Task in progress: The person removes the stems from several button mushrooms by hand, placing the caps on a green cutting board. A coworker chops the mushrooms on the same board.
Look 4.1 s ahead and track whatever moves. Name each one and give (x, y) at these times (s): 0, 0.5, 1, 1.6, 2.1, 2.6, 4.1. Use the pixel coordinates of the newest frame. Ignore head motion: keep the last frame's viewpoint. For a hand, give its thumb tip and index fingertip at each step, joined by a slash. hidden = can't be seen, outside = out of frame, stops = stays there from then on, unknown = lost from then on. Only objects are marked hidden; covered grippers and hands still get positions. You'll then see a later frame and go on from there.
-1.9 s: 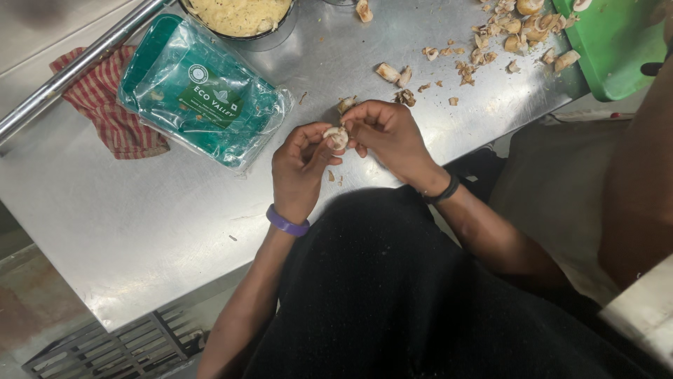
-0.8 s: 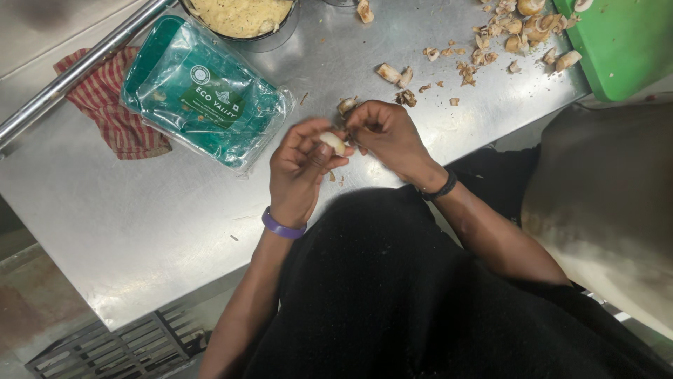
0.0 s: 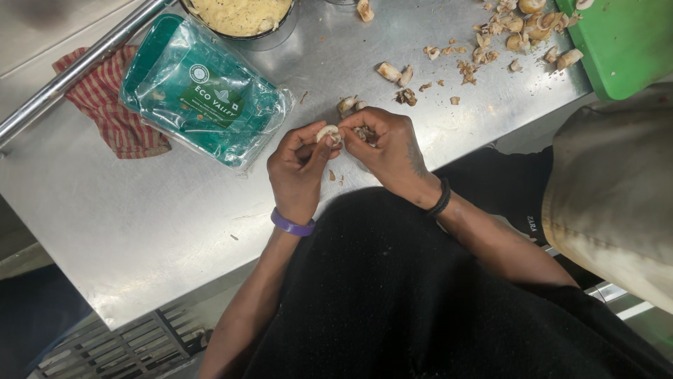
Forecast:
small white mushroom cap: (328, 136) (329, 154) (312, 132) (332, 136) (340, 146) (310, 135) (437, 45)
left hand: (330, 139)/(326, 125) (326, 155)/(328, 136) (310, 139)/(312, 113) (331, 143)/(328, 125) (335, 150)/(338, 134) (307, 139)/(308, 124) (428, 56)/(430, 37)
right hand: (341, 134)/(341, 129) (368, 132)/(363, 136) (368, 135)/(360, 138) (339, 144)/(341, 128) (353, 137)/(350, 133) (388, 108)/(368, 100) (432, 120)/(434, 117)

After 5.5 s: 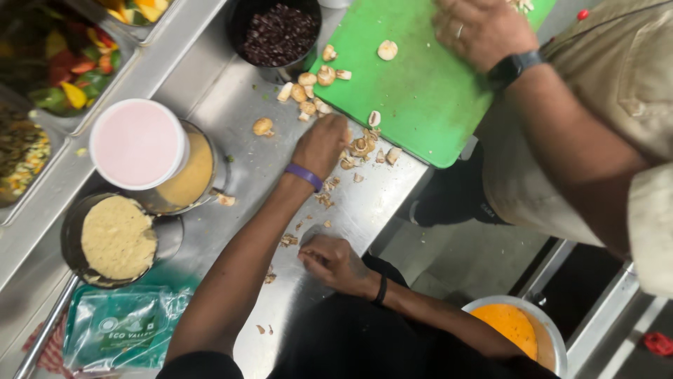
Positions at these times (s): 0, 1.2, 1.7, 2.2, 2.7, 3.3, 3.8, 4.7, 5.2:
brownish button mushroom: (346, 137) (236, 306) (234, 304) (231, 296) (228, 287) (215, 295) (218, 295) (227, 300) (225, 308)
left hand: (342, 137)/(341, 129) (201, 307)/(237, 302) (207, 304)/(227, 296) (202, 305)/(228, 291) (177, 309)/(214, 304) (191, 321)/(209, 309) (176, 320)/(203, 306) (206, 332)/(207, 308) (203, 336)/(206, 311)
right hand: (303, 257)/(304, 256) (221, 351)/(212, 332) (206, 348)/(206, 329) (207, 341)/(206, 327) (222, 294)/(216, 283) (206, 335)/(202, 328) (221, 327)/(220, 324) (215, 327)/(215, 318) (240, 295)/(236, 300)

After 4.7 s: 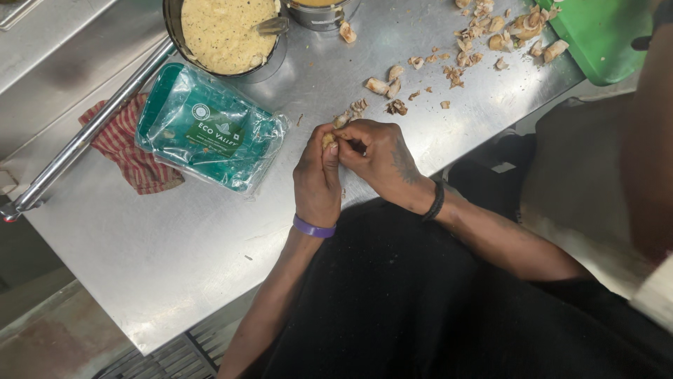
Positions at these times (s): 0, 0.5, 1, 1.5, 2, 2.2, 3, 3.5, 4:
left hand: (332, 141)/(332, 124) (319, 148)/(323, 131) (329, 151)/(323, 131) (331, 153)/(324, 134) (324, 146)/(316, 130) (330, 144)/(320, 131) (333, 154)/(330, 133) (328, 153)/(324, 134) (325, 149)/(314, 138)
right hand: (337, 144)/(337, 137) (354, 135)/(350, 137) (335, 147)/(334, 132) (337, 147)/(336, 136) (351, 137)/(342, 132) (335, 145)/(335, 131) (349, 128)/(342, 131) (338, 144)/(337, 137) (337, 148)/(338, 141)

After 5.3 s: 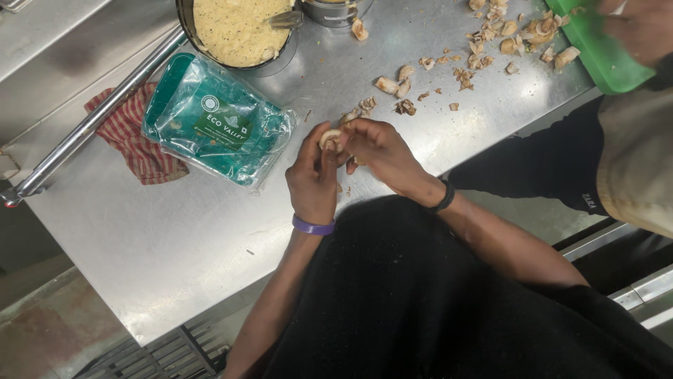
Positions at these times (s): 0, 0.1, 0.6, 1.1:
left hand: (331, 144)/(324, 123) (334, 145)/(327, 124) (339, 153)/(330, 135) (334, 154)/(327, 134)

